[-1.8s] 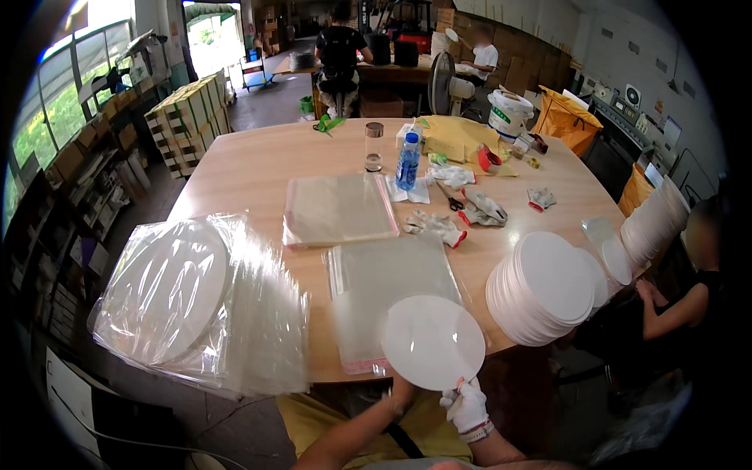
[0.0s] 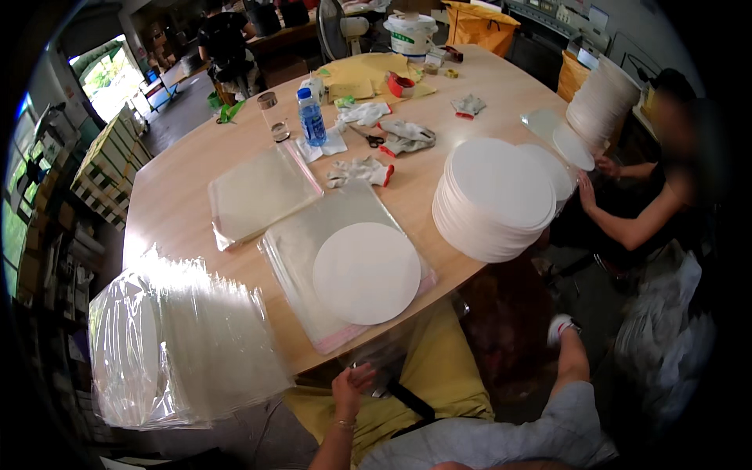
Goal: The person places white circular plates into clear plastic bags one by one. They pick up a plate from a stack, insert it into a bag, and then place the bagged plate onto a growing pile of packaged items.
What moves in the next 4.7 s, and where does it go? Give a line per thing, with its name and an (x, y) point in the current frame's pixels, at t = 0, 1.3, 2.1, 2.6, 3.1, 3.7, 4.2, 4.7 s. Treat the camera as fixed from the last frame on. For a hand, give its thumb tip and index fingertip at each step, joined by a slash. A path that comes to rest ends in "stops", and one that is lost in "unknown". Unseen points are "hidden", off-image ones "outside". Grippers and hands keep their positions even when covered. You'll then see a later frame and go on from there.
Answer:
white round plate: (367, 274) (365, 288) (365, 288) (368, 287) (364, 316) (117, 355) (130, 347) (124, 359)
clear plastic bag: (350, 270) (345, 269) (343, 271) (345, 271) (346, 295) (110, 360) (145, 357) (131, 355)
left hand: (345, 370)/(362, 368) (333, 350)/(338, 358) (326, 343)/(324, 353) (372, 340)/(380, 337) (362, 365)/(366, 358) (117, 410)/(98, 407) (138, 376)/(123, 350) outside/(144, 443)
right hand: (552, 318)/(551, 311) (445, 281)/(451, 283) (433, 277)/(442, 278) (438, 277)/(446, 276) (431, 311)/(428, 290) (161, 336)/(163, 343) (247, 327)/(237, 329) (524, 228)/(522, 211)

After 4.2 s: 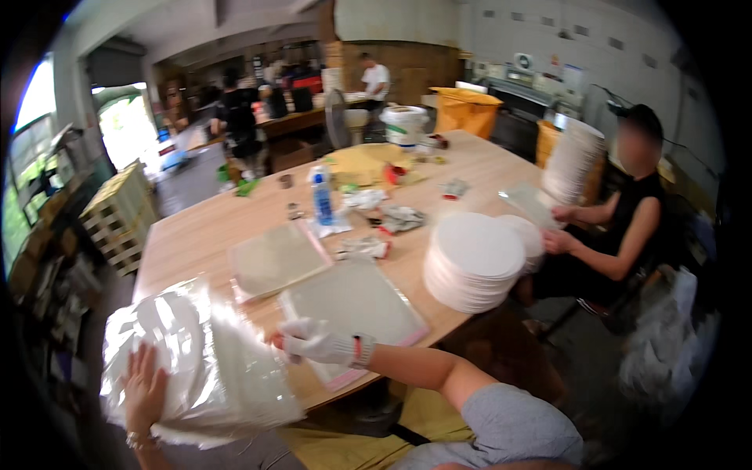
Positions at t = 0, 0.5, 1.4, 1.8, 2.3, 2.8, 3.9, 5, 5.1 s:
clear plastic bag: (176, 358) (163, 350) stops
white round plate: (479, 244) (484, 248) (458, 300) (365, 314) (379, 321) (420, 381) (369, 331) (361, 326) (361, 326)
left hand: (161, 376)/(149, 352) (198, 452)/(170, 416) (423, 324)/(420, 311) (327, 343)/(319, 329) (335, 345)/(322, 327) (351, 348)/(350, 346) (395, 386)/(395, 381) (351, 415)/(364, 411) (345, 416)/(358, 412)
right hand: (286, 341)/(275, 344) (507, 281)/(505, 267) (489, 328)/(490, 319) (415, 314)/(409, 305) (438, 325)/(432, 319) (470, 366)/(462, 368) (403, 364)/(397, 360) (365, 414)/(366, 409) (386, 400)/(386, 396)

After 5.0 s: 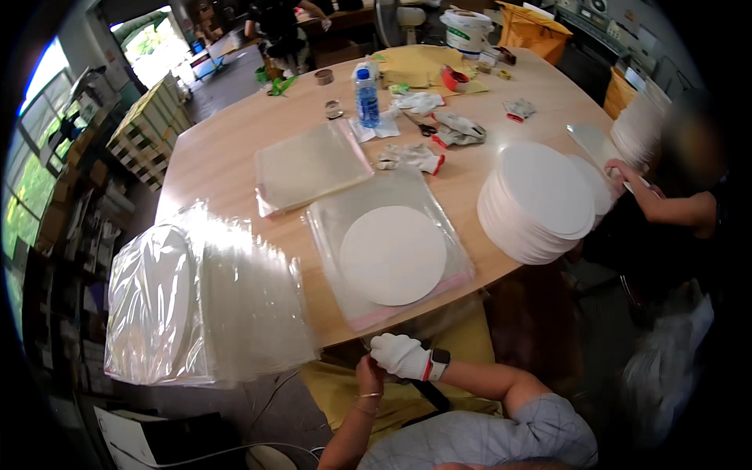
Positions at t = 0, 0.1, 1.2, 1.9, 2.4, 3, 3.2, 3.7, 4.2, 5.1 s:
white round plate: (392, 255) (392, 255) (392, 255) (392, 255) (403, 276) (402, 277) (402, 279) (399, 275) (400, 283) (151, 309)
clear plastic bag: (388, 253) (394, 251) (397, 253) (394, 249) (393, 252) (391, 254) (390, 256) (388, 250) (391, 260) (153, 302)
left hand: (372, 353)/(386, 349) (366, 353)/(380, 350) (355, 353)/(370, 352) (357, 345)/(364, 336) (353, 342)/(357, 348) (349, 331)/(345, 339) (351, 330)/(346, 340) (389, 330)/(376, 308) (399, 329)/(400, 326) (148, 354)/(110, 356)
right hand: (386, 359)/(388, 354) (411, 347)/(412, 343) (572, 362)/(574, 352) (464, 301)/(462, 300) (473, 292)/(474, 294) (470, 288)/(473, 290) (469, 288)/(474, 292) (445, 312)/(441, 287) (451, 300)/(454, 289) (201, 288)/(197, 286)

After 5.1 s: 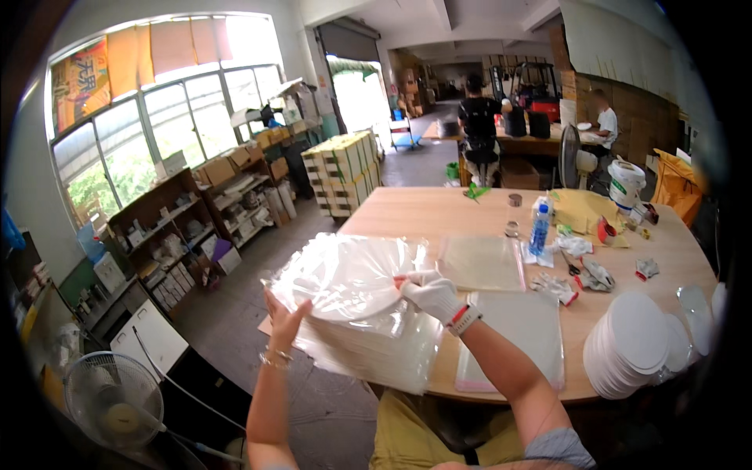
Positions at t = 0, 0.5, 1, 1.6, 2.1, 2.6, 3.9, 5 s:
white round plate: (347, 280) (352, 275) (361, 274) stops
white round plate: (642, 331) (642, 331) (639, 323) (584, 358) (517, 345) (528, 360) (534, 366) (520, 347)
left hand: (309, 304)/(266, 283) (343, 301)/(336, 282) (453, 400)/(457, 386) (546, 372)/(548, 366) (491, 351)/(487, 339) (491, 354)/(485, 334) (494, 360)/(494, 354) (495, 417)/(497, 413)
right hand: (405, 288)/(396, 287) (524, 338)/(519, 327) (636, 366)/(640, 354) (609, 392)/(624, 373) (552, 362)/(556, 347) (571, 379)/(571, 373) (546, 402)/(546, 397) (521, 394)/(514, 387)

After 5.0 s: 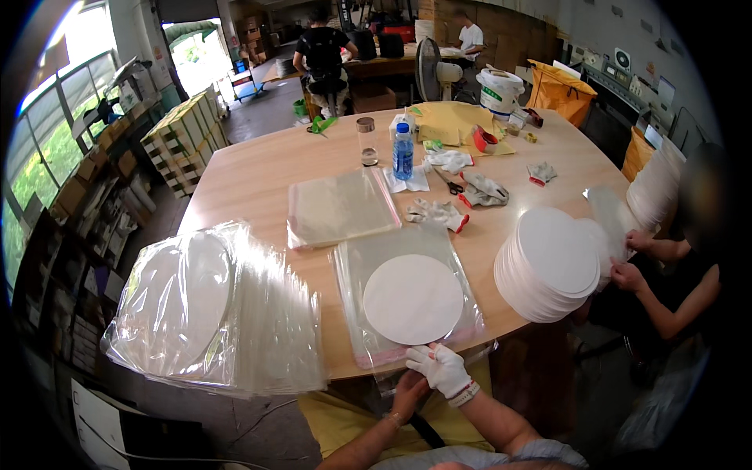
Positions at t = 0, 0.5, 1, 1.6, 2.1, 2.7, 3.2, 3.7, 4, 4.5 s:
white round plate: (412, 300) (412, 304) (412, 304) (412, 304) (415, 324) (413, 326) (413, 328) (410, 326) (400, 337) (173, 267)
clear plastic bag: (407, 300) (405, 301) (404, 302) (400, 301) (401, 303) (400, 305) (398, 308) (401, 302) (396, 306) (182, 268)
left hand: (418, 377)/(419, 370) (376, 389)/(389, 389) (364, 386)/(382, 389) (358, 381)/(365, 374) (367, 379)/(369, 383) (362, 368)/(355, 374) (358, 376)/(352, 381) (402, 370)/(409, 367) (389, 378)/(397, 376) (147, 359)/(117, 337)
right hand: (434, 350)/(423, 343) (393, 391)/(396, 387) (562, 387)/(566, 378) (476, 349)/(476, 346) (480, 346)/(483, 345) (477, 334)/(484, 340) (477, 332)/(483, 337) (498, 328)/(498, 332) (463, 347)/(461, 333) (243, 292)/(232, 289)

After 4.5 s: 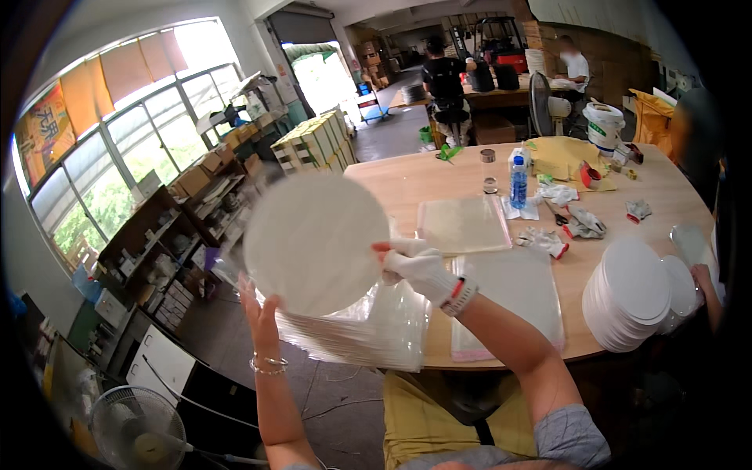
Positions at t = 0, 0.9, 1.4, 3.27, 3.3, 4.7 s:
white round plate: (317, 243) (326, 260) (316, 264) stops
clear plastic bag: (320, 249) (329, 268) (315, 268) stops
white round plate: (638, 277) (643, 283) (640, 279) (517, 383) (517, 377) (518, 313)
left hand: (282, 301)/(256, 280) (327, 326)/(320, 305) (558, 348)/(565, 339) (492, 324)/(491, 319) (492, 321)/(491, 316) (498, 383)/(500, 380)
right hand: (392, 259)/(382, 257) (633, 327)/(639, 315) (639, 319)/(639, 317) (559, 389)/(552, 390) (558, 388)/(551, 387) (524, 360)/(518, 357)

